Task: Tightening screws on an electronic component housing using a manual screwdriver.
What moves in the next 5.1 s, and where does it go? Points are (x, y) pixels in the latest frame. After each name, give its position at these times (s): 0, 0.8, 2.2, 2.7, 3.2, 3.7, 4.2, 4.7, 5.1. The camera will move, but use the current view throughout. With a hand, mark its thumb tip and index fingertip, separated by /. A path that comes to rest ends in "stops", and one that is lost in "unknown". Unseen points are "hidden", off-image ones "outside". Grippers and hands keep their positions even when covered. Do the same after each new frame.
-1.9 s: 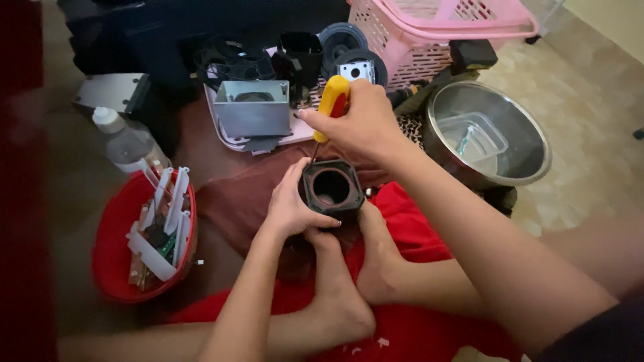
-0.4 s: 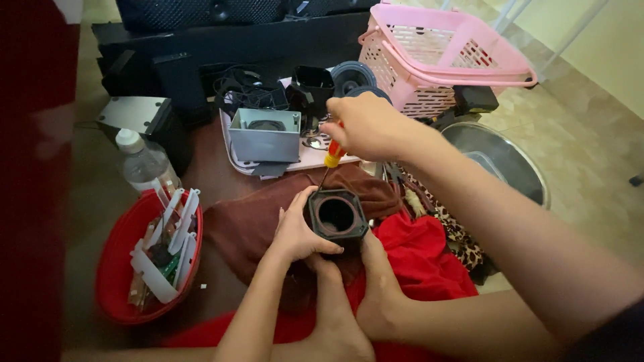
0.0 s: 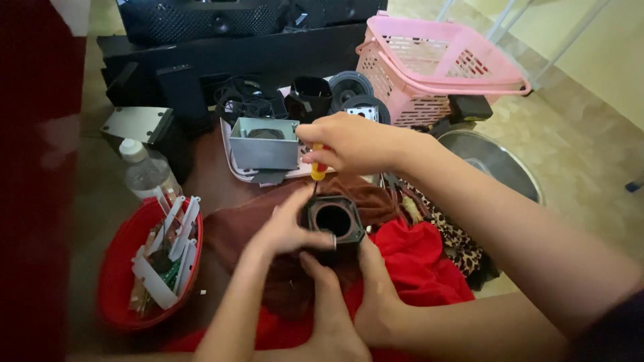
yellow and red screwdriver: (318, 167) (321, 170) (319, 168) (316, 165) (323, 158) (328, 157) (336, 159) (333, 155) (349, 147)
left hand: (335, 244)/(318, 184) (333, 174)/(327, 153) (328, 172)/(326, 166) (327, 183)/(318, 172) (333, 182)/(324, 164) (340, 184)/(329, 164) (338, 183)/(337, 160) (332, 183)/(331, 161) (315, 185)/(308, 157)
right hand: (309, 153)/(310, 153) (322, 127)/(343, 135) (308, 148)/(330, 143) (304, 157)/(317, 150) (320, 142)/(315, 141) (320, 135)/(332, 131) (329, 143)/(338, 141) (326, 137)/(342, 135) (338, 131)/(358, 147)

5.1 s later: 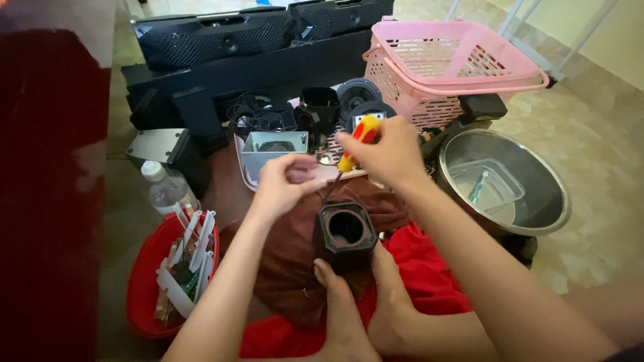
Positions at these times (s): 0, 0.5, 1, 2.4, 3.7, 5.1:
yellow and red screwdriver: (352, 153) (416, 160) (421, 162) (382, 167) (381, 164) (373, 157)
left hand: (323, 191)/(316, 164) (345, 265)/(333, 201) (346, 264)/(336, 203) (373, 252)/(351, 201) (375, 238)/(355, 192) (382, 178)/(375, 156)
right hand: (340, 138)/(361, 152) (417, 137)/(428, 157) (419, 141)/(433, 158) (364, 159)/(386, 163) (393, 172)/(377, 165) (383, 154)/(384, 142)

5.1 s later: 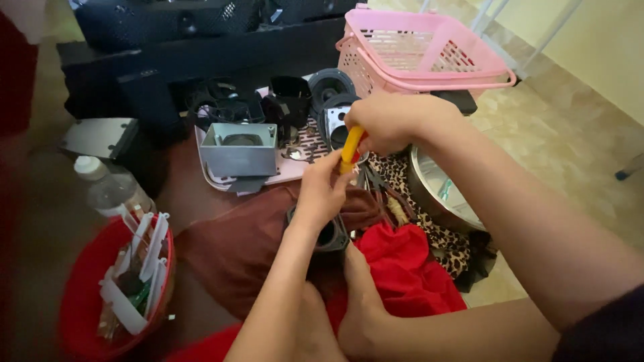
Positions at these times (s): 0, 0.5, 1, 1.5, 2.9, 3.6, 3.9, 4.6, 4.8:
yellow and red screwdriver: (349, 156) (348, 160) (353, 155) (361, 159) (394, 146) (409, 145) (404, 148) (386, 162) (386, 168)
left hand: (358, 177)/(350, 154) (360, 181)/(351, 157) (354, 183)/(357, 163) (357, 182)/(359, 160) (321, 226)/(309, 198) (338, 267)/(323, 201) (342, 263)/(322, 201) (348, 261)/(318, 204) (364, 243)/(314, 206)
right hand: (360, 154)/(360, 140) (347, 144)/(346, 144) (351, 150)/(354, 138) (355, 158)/(357, 149) (386, 136)/(396, 145) (398, 130)/(410, 135) (393, 134)/(404, 141) (374, 151)/(385, 161) (376, 156)/(385, 163)

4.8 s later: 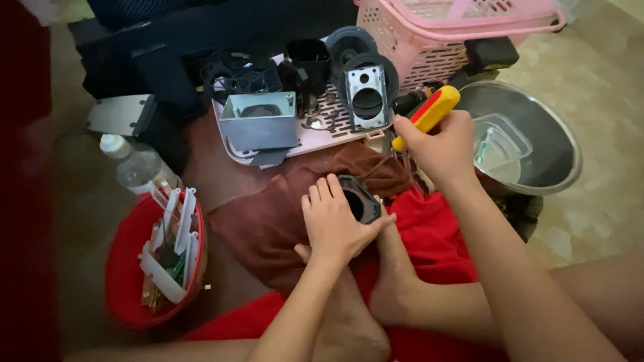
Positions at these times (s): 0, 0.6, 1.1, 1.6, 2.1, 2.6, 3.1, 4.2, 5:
yellow and red screwdriver: (411, 132) (396, 135) (394, 136) (385, 138) (373, 132) (374, 129) (386, 132) (369, 139) (363, 124)
black square speaker housing with round opening: (355, 206) (357, 208) (356, 210) (354, 210) (352, 207) (350, 209) (351, 205) (342, 212) (342, 212)
left hand: (388, 214)/(334, 177) (385, 214)/(338, 179) (388, 216)/(338, 179) (388, 214)/(337, 178) (386, 212)/(336, 176) (388, 210)/(336, 175) (386, 211)/(337, 176) (383, 181)/(342, 154) (368, 146)/(365, 118)
right hand: (400, 118)/(410, 127) (382, 127)/(394, 131) (379, 126)/(391, 128) (365, 136)/(378, 139) (366, 101)/(397, 111) (365, 117)/(379, 114) (397, 142)/(380, 134) (356, 131)/(371, 133) (347, 89)/(386, 115)

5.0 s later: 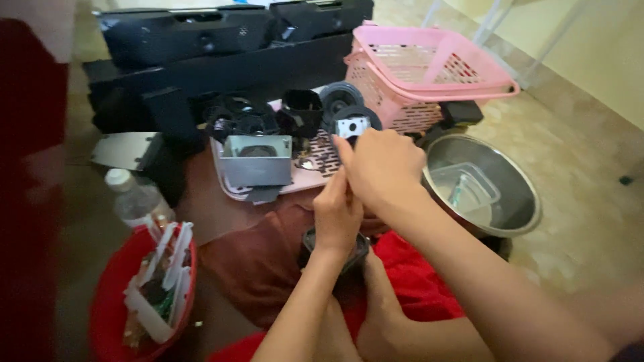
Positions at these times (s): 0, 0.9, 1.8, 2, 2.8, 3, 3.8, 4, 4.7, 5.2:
left hand: (356, 189)/(354, 164) (358, 182)/(365, 170) (359, 181)/(351, 164) (358, 178)/(352, 162) (357, 173)/(358, 163) (365, 186)/(366, 173) (366, 177)/(358, 162) (367, 180)/(358, 163) (364, 182)/(357, 165) (360, 184)/(356, 163)
right hand: (339, 139)/(371, 162) (354, 148)/(364, 155) (345, 138)/(373, 154) (346, 140)/(371, 157) (340, 145)/(360, 142) (355, 143)/(373, 158) (352, 140)/(369, 150) (355, 136)/(375, 152) (346, 141)/(365, 152) (347, 148)/(359, 148)

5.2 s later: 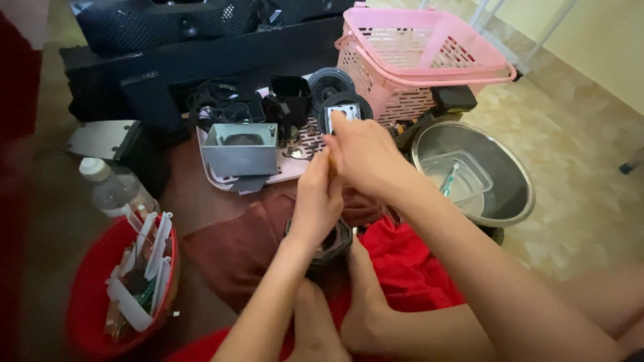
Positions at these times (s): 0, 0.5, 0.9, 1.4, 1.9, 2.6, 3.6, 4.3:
yellow and red screwdriver: (333, 161) (323, 153) (332, 159) (336, 154) (323, 167) (320, 158) (336, 161) (336, 159)
left hand: (343, 172)/(339, 150) (333, 170)/(328, 150) (347, 168)/(341, 159) (348, 165)/(341, 162) (331, 169)/(323, 151) (334, 169)/(324, 158) (344, 185)/(346, 161) (348, 185)/(333, 161)
right hand: (329, 135)/(343, 135) (309, 125)/(334, 122) (330, 125)/(345, 131) (326, 124)/(344, 131) (315, 141)/(333, 133) (306, 134)/(336, 134) (322, 155)/(330, 146) (322, 151)/(344, 147)

